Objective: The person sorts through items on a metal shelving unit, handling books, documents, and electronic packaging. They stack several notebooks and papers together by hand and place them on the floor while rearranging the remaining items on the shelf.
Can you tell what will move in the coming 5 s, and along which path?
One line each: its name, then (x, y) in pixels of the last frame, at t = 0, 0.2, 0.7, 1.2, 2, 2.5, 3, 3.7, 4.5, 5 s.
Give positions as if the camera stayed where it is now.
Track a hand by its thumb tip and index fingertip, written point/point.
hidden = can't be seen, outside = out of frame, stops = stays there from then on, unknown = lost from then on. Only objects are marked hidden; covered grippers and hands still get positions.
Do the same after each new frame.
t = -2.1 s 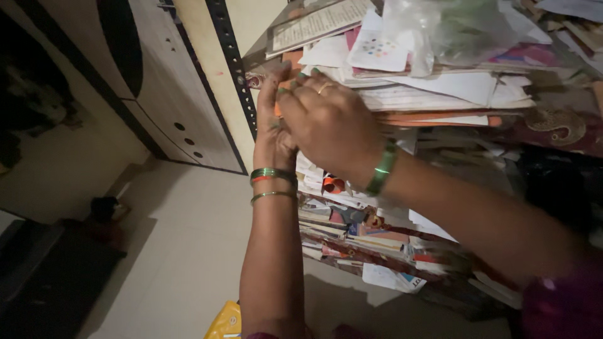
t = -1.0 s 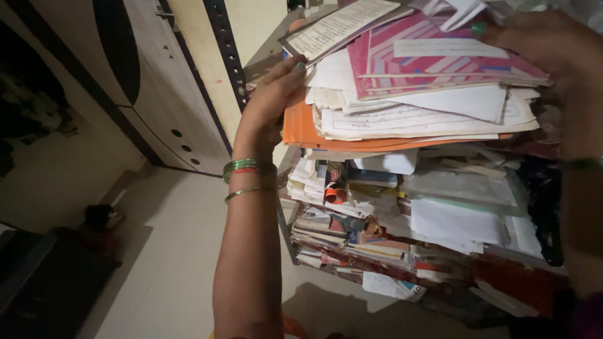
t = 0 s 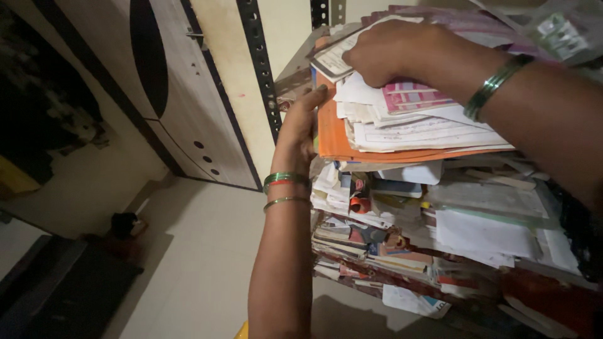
stack of pink notebooks, papers and orange folders: (415, 102) (413, 100) (445, 97) (478, 111) (494, 133) (516, 187) (544, 208) outside outside outside
cream booklet with black border: (351, 49) (350, 52) (410, 52) (408, 62) (389, 64) (355, 99) (381, 119) (274, 304) outside outside
white packaging card: hidden hidden hidden hidden (454, 63) (407, 96) (441, 116) (320, 285) outside outside
left hand: (326, 88)/(337, 82) (329, 87)/(339, 80) (337, 97)/(329, 80) (330, 104)/(336, 97) (343, 104)/(360, 95) (313, 145)/(323, 135) (345, 149)/(355, 138) outside/(236, 323) outside outside
right hand: (378, 68)/(359, 61) (372, 56)/(383, 57) (499, 46)/(512, 29) (516, 52)/(522, 41) (505, 63)/(499, 57) (512, 120)/(492, 105) (495, 119)/(470, 123) (365, 270)/(342, 248) outside outside

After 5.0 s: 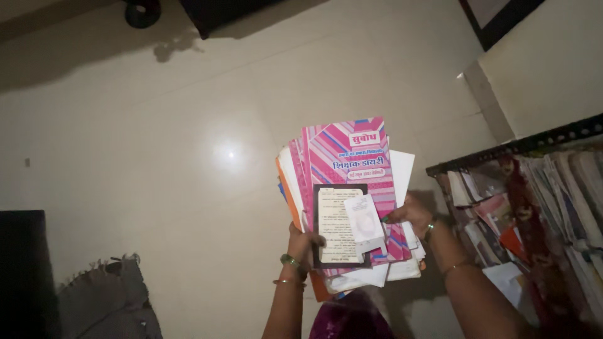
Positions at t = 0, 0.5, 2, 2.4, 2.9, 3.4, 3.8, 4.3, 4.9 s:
left hand: (317, 240)/(306, 220) (320, 239)/(289, 223) unknown
right hand: (389, 218)/(379, 199) (356, 235)/(375, 209) unknown

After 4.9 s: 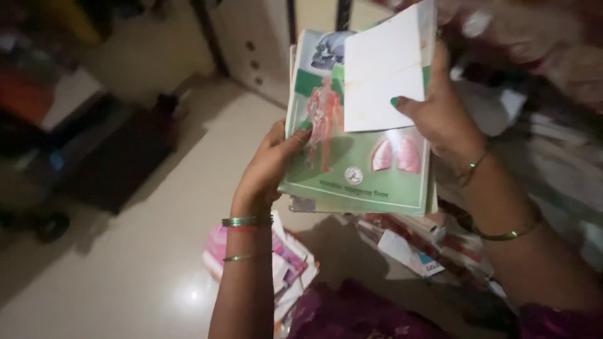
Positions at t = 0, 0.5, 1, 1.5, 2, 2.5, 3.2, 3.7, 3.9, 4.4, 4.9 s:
clear plastic bag with green packet: hidden hidden hidden hidden outside outside (406, 73) (380, 85) (381, 83) (405, 63) (431, 57)
green anatomy textbook bundle with white paper: (360, 122) (258, 238) (264, 262) (261, 254) (261, 254) (261, 254) hidden hidden hidden hidden hidden
left hand: (307, 132)/(311, 130) (250, 262)/(239, 253) (268, 285)/(235, 289) (304, 213)/(275, 204) outside outside (388, 73)/(392, 70) (367, 85)/(364, 84) (372, 85)/(367, 88) (393, 63)/(390, 58) (414, 49)/(417, 48)
right hand: (394, 105)/(420, 39) (285, 218)/(280, 182) (284, 250)/(285, 217) (297, 191)/(294, 153) outside outside (460, 103)/(476, 55) (510, 97)/(523, 61) (508, 91)/(517, 59) outside outside

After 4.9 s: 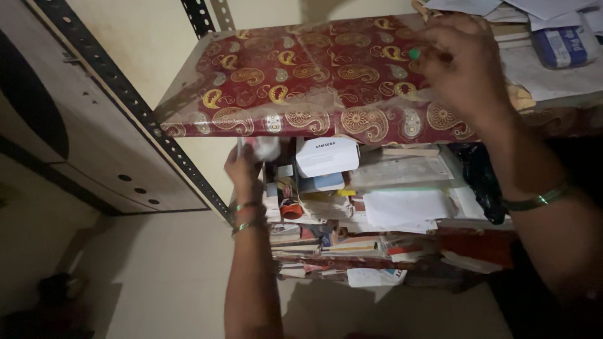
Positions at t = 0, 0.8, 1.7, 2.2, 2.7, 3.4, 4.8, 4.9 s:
left hand: (248, 144)/(251, 140) (345, 157)/(333, 154) (577, 38)/outside (579, 49)/(565, 34) (589, 36)/(578, 28) (477, 12)/(464, 20) outside/(460, 3) outside
right hand: (418, 58)/(419, 38) (481, 45)/outside (573, 33)/(588, 6) (601, 23)/outside outside (548, 34)/outside outside outside

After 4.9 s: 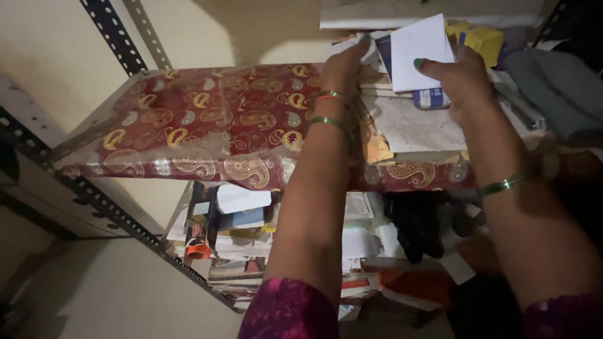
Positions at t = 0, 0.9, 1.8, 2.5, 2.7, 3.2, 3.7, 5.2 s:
folded white papers with dark blue booklet: (417, 55) (378, 68) (373, 76) stops
yellow cardboard box: (477, 42) (477, 42) (470, 30) (461, 99) stops
rolled white chart paper: (424, 12) (424, 12) (424, 12) (421, 24) (418, 21) (443, 14) outside (468, 112)
pile of old papers and tattered orange envelopes: (415, 113) (392, 133) (397, 141) (404, 126) (406, 122) (416, 115) (423, 132) (419, 161)
left hand: (365, 43)/(367, 53) (338, 79)/(347, 80) (330, 89)/(337, 94) (336, 87)/(342, 93) (333, 92)/(337, 100) (332, 94)/(337, 99) (332, 91)/(336, 96) (332, 62)/(338, 72)
right hand: (420, 63)/(430, 48) (373, 85)/(418, 47) (472, 42)/(486, 12) (447, 42)/(431, 16) (447, 38)/(418, 5) (446, 26)/(441, 14) (477, 25)/(469, 4) (447, 66)/(471, 35)

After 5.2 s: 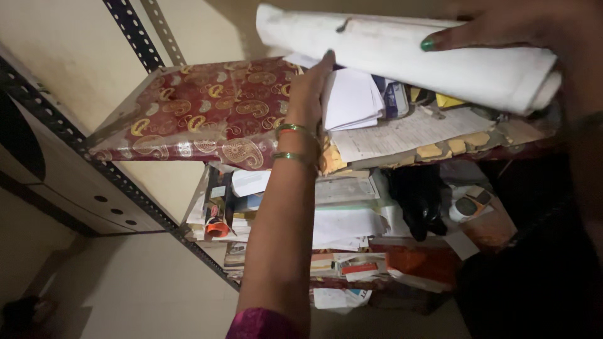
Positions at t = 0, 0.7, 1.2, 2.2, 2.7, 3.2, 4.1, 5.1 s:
folded white papers with dark blue booklet: (352, 100) (352, 100) (352, 100) (349, 108) (357, 103) (305, 114) (307, 134) (311, 137)
yellow cardboard box: (445, 99) (433, 67) (424, 42) hidden hidden hidden (365, 53) (373, 57)
rolled white chart paper: (410, 57) (401, 77) (396, 79) (399, 75) (414, 76) (367, 103) (354, 99) (358, 102)
pile of old papers and tattered orange envelopes: (405, 127) (383, 137) (371, 138) (375, 139) (384, 135) (321, 154) (325, 167) (328, 172)
left hand: (332, 49)/(339, 59) (348, 55)/(348, 61) (345, 55)/(347, 68) (340, 56)/(346, 59) (344, 64)/(347, 65) (288, 74)/(296, 73) (302, 75)/(306, 75) (306, 80)/(308, 77)
right hand: (434, 47)/(458, 19) (464, 84)/(450, 64) (442, 34)/(445, 37) (427, 50)/(421, 67) (442, 15)/(431, 41) (347, 56)/(343, 35) (385, 67)/(391, 76) (382, 59)/(377, 73)

